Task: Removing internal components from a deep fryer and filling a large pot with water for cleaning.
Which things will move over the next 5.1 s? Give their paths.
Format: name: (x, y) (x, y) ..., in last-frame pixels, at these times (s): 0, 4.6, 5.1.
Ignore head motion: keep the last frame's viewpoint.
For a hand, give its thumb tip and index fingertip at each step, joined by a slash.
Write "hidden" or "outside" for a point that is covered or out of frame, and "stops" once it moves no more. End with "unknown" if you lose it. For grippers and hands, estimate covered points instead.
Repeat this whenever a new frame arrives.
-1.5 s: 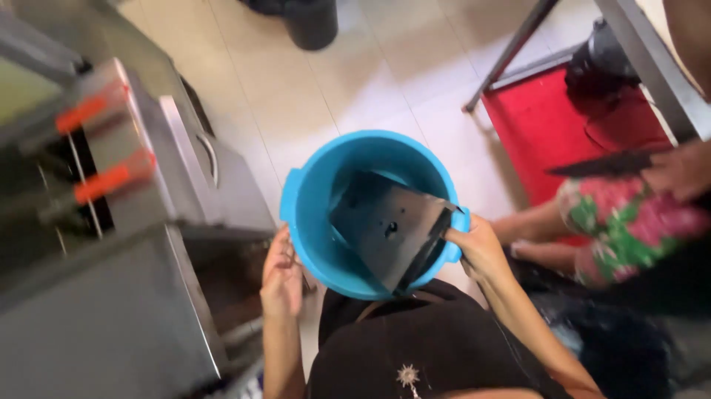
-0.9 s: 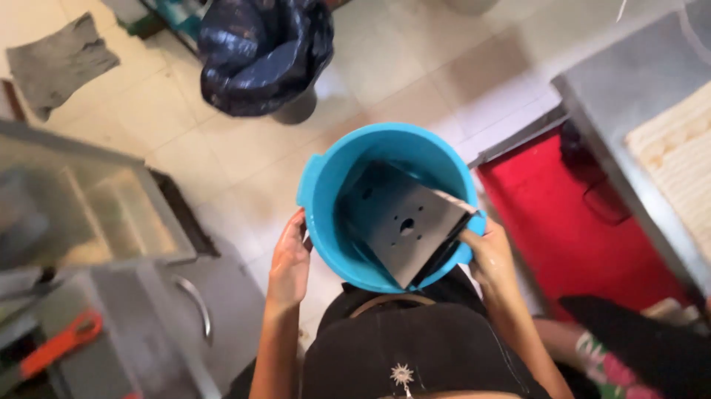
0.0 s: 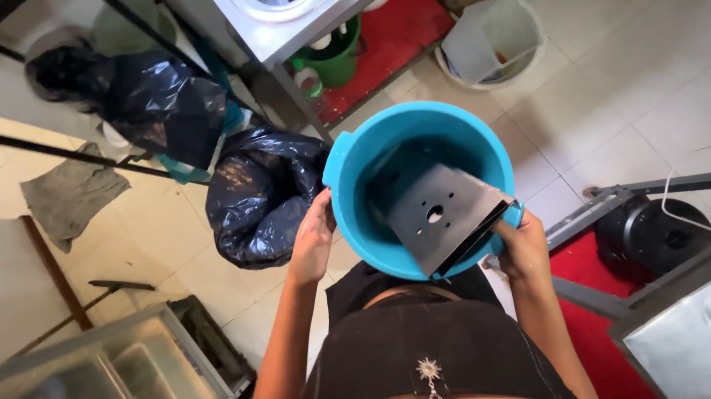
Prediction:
blue plastic bucket with metal fryer parts: (422, 190) outside outside
left hand: (330, 240)/(337, 196) outside outside

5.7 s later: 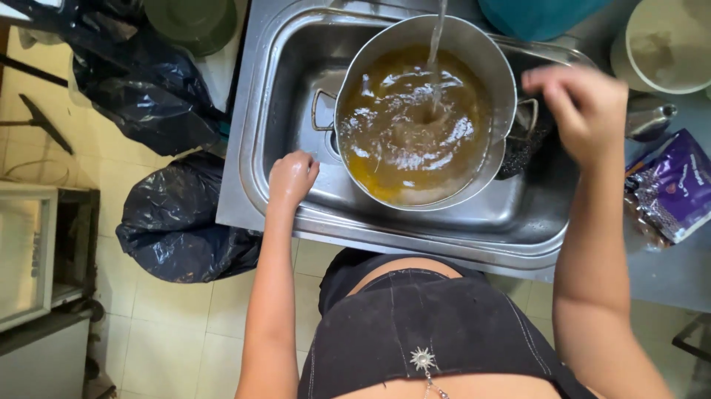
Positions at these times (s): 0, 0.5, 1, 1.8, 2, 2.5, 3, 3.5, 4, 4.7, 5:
left hand: (315, 163)/(306, 172) (313, 181)/(305, 184) (312, 179)/(305, 178) (311, 173)/(303, 184) (310, 174)/(303, 185) (307, 177)/(300, 186) (307, 179)/(301, 187) stops
right hand: (547, 79)/(531, 85) (490, 224)/(490, 223) (488, 220)/(487, 227) (499, 215)/(513, 224) (499, 216)/(513, 227) (497, 219)/(505, 229) (495, 221)/(502, 232) (494, 221)/(500, 231) stops

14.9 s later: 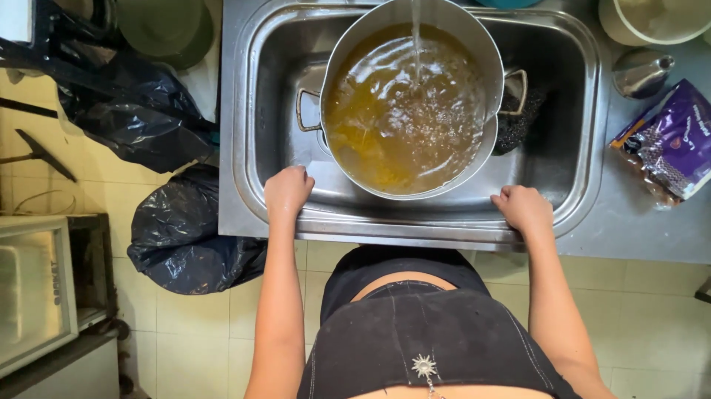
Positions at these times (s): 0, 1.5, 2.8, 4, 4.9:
left hand: (308, 179)/(304, 183) (307, 184)/(304, 181) (294, 97)/(309, 118) (293, 101)/(308, 124) (292, 101)/(310, 125)
right hand: (494, 200)/(503, 211) (493, 203)/(499, 215) (518, 66)/(506, 95) (522, 67)/(508, 97) (523, 68)/(509, 99)

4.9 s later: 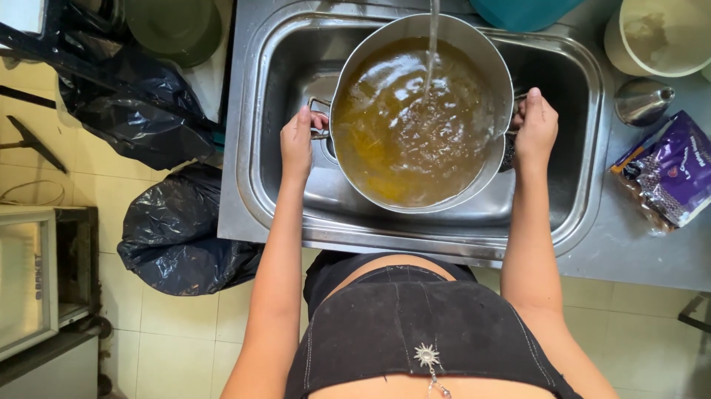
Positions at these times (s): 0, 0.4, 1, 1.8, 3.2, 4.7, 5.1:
large two-handled metal pot: (422, 113) (422, 113) (422, 113) (422, 114) (423, 111) (417, 127) (424, 138)
left hand: (305, 106)/(321, 131) (305, 106)/(321, 129) (305, 106)/(320, 128) (304, 107)/(320, 129) (316, 15)/outside (280, 84)/(306, 111) (289, 97)/(309, 122)
right hand: (535, 87)/(519, 116) (535, 87)/(518, 116) (534, 87)/(519, 117) (534, 87)/(519, 116) (540, 86)/(531, 113) (575, 84)/(540, 106) (577, 85)/(548, 117)

